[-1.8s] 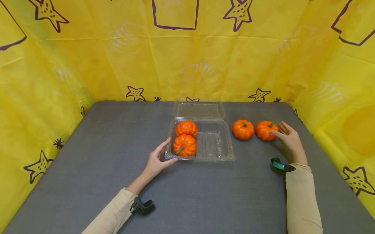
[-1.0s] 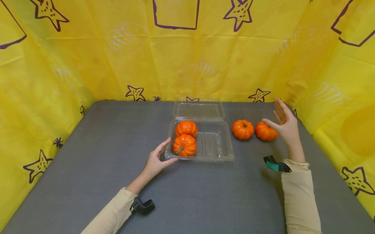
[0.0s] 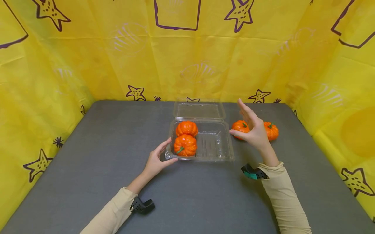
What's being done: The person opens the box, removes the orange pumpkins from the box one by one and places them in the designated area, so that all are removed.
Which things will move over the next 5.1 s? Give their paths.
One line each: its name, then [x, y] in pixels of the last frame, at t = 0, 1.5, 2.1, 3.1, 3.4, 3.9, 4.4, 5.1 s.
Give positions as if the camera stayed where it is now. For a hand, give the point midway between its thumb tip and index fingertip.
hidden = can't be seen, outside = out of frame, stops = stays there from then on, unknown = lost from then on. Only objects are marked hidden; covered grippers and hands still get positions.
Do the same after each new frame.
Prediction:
right hand: [232, 118] [188, 142] [186, 146] [188, 146] [189, 144] [190, 143] [192, 142] [195, 141]

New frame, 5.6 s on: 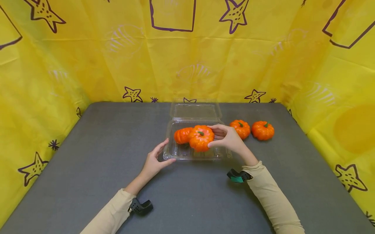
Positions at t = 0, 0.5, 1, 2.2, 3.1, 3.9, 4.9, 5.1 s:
small orange pumpkin: [202, 138] [215, 138] [229, 139] [245, 146] stops
right hand: [206, 137] [222, 137] [235, 138] [251, 145] [251, 146] [252, 137] [217, 136] [209, 134]

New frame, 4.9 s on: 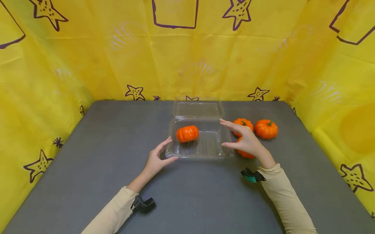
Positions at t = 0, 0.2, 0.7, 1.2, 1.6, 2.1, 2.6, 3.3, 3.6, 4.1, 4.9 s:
small orange pumpkin: [187, 134] [187, 134] [187, 134] [187, 134] [188, 134] [189, 133] [188, 138] [187, 138] [190, 136] [192, 132] [199, 131]
right hand: [220, 135] [211, 133] [193, 129] [186, 135] [186, 137] [188, 134] [187, 137] [189, 137] [193, 138] [195, 131] [203, 128]

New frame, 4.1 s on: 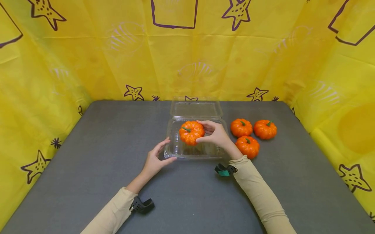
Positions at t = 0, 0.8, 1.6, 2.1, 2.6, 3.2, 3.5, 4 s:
small orange pumpkin: [192, 133] [198, 132] [232, 129] [257, 130] [268, 136] [273, 147] [274, 149] hidden
right hand: [194, 131] [202, 129] [238, 128] [264, 130] [276, 135] [282, 147] [282, 150] unknown

